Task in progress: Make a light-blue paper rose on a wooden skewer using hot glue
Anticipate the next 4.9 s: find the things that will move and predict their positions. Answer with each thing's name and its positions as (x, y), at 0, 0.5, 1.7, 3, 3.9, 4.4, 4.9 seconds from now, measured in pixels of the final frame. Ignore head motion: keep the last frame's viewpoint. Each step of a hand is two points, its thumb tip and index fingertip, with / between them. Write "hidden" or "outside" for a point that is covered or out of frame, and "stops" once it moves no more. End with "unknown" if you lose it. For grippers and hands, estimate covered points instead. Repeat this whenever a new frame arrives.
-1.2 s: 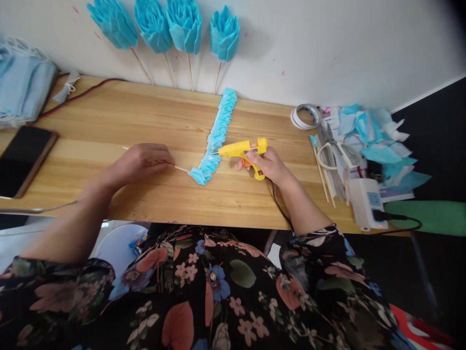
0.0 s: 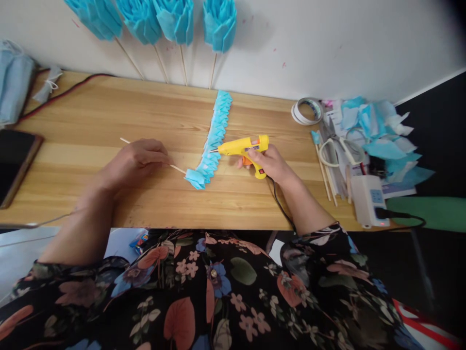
yellow hot glue gun: (246, 147) (240, 157) (233, 163) (234, 163) (235, 162) (235, 163) (242, 157)
right hand: (246, 151)/(239, 165) (239, 164)/(237, 175) (229, 172)/(237, 181) (230, 174)/(240, 180) (232, 173)/(240, 181) (231, 173)/(239, 178) (236, 168)/(242, 175)

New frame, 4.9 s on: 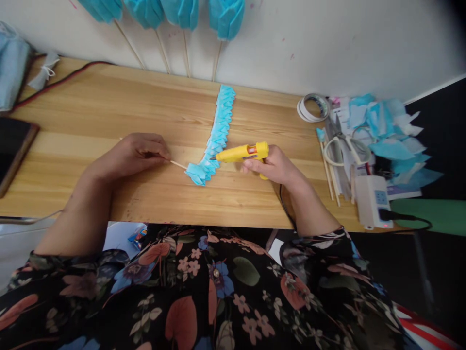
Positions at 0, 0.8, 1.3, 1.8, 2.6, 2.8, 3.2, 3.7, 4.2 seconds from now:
yellow hot glue gun: (245, 153) (240, 155) (240, 154) (242, 157) (239, 160) stops
right hand: (238, 164)/(244, 171) (235, 165)/(245, 172) (235, 165)/(245, 171) (237, 168)/(248, 172) (235, 171)/(244, 178) (234, 172)/(245, 177) (234, 172)/(244, 176) (232, 171)/(241, 175) (236, 173)/(245, 176)

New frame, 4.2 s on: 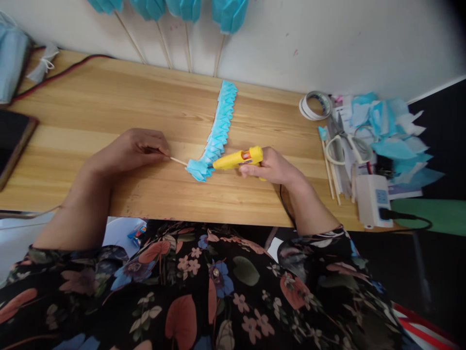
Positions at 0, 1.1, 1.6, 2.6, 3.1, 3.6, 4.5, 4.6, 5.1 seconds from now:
yellow hot glue gun: (240, 157) (243, 156) (250, 145) (239, 152) (238, 152) (240, 151) (245, 152) stops
right hand: (237, 169)/(245, 174) (239, 168)/(248, 172) (248, 155)/(247, 165) (234, 163)/(243, 170) (232, 163)/(243, 170) (234, 163)/(244, 169) (239, 164)/(251, 169) stops

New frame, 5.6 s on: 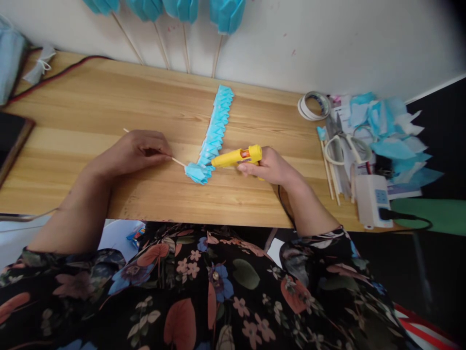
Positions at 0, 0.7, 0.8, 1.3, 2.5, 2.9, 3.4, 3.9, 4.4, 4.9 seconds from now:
yellow hot glue gun: (239, 156) (238, 156) (239, 156) (253, 140) (251, 142) (237, 156) stops
right hand: (234, 169)/(244, 172) (233, 169)/(243, 171) (235, 168)/(245, 171) (251, 147)/(246, 159) (247, 151)/(244, 162) (232, 169)/(237, 174) stops

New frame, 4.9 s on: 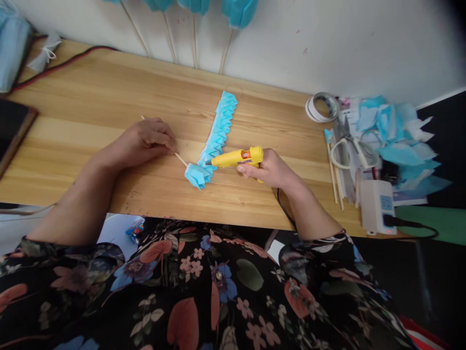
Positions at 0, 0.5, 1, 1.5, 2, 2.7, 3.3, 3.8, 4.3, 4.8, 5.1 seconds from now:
yellow hot glue gun: (240, 157) (243, 158) (249, 148) (242, 151) (242, 151) (248, 152) (251, 151) (255, 146) stops
right hand: (233, 168)/(244, 173) (236, 173)/(247, 175) (243, 158)/(244, 168) (235, 161)/(241, 168) (234, 162)/(237, 166) (240, 164)/(247, 167) (248, 161)/(253, 171) (252, 154)/(252, 165) (254, 152)/(252, 163) stops

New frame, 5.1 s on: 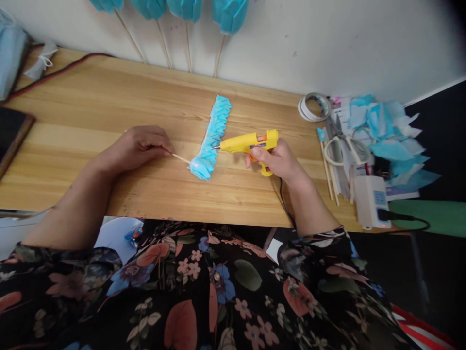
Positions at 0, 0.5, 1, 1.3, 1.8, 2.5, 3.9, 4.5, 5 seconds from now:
yellow hot glue gun: (251, 143) (239, 151) (235, 152) (235, 152) (235, 152) (240, 154) (240, 153) (240, 154) (245, 146)
right hand: (249, 150)/(248, 163) (234, 161)/(240, 171) (228, 163)/(238, 171) (227, 162)/(239, 172) (227, 162)/(239, 171) (234, 165)/(244, 169) (233, 164)/(242, 169) (233, 165)/(244, 170) (241, 154)/(243, 167)

